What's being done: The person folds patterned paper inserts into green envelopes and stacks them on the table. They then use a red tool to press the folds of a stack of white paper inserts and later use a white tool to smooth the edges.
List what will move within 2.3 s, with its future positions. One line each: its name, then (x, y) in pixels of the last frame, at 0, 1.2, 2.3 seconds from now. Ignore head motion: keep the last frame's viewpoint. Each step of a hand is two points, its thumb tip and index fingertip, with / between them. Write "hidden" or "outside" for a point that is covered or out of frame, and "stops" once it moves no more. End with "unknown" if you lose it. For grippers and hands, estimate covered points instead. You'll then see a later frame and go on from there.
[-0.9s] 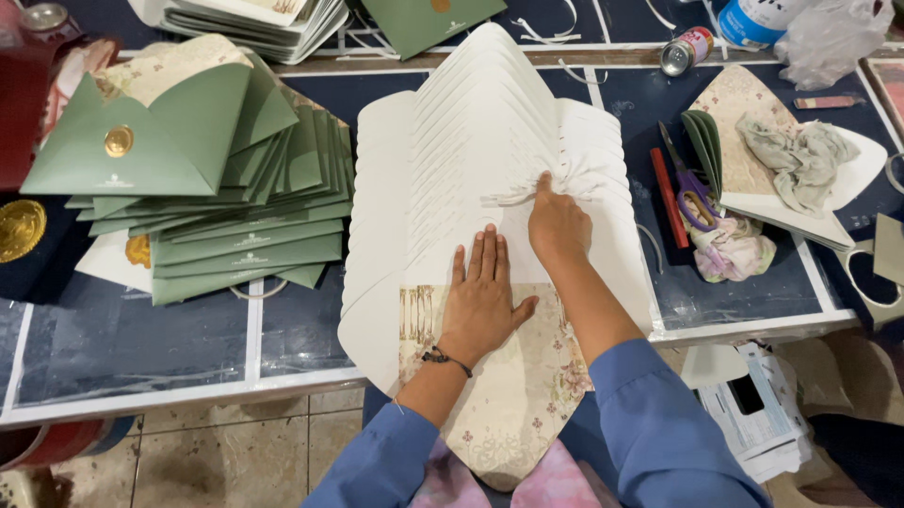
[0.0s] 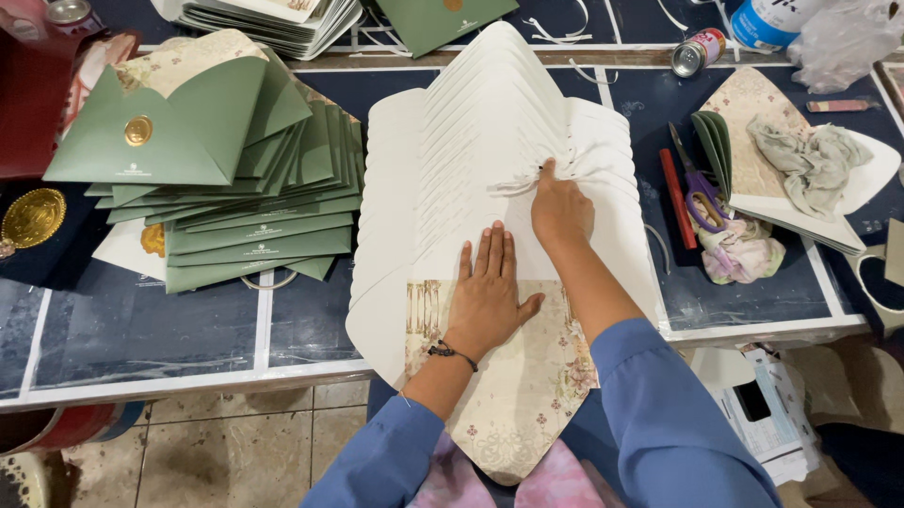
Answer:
bunch of white paper strips: (551, 174) (461, 219) (440, 179)
right hand: (549, 190)/(553, 167) (484, 227)/(476, 217) (453, 193)/(440, 170)

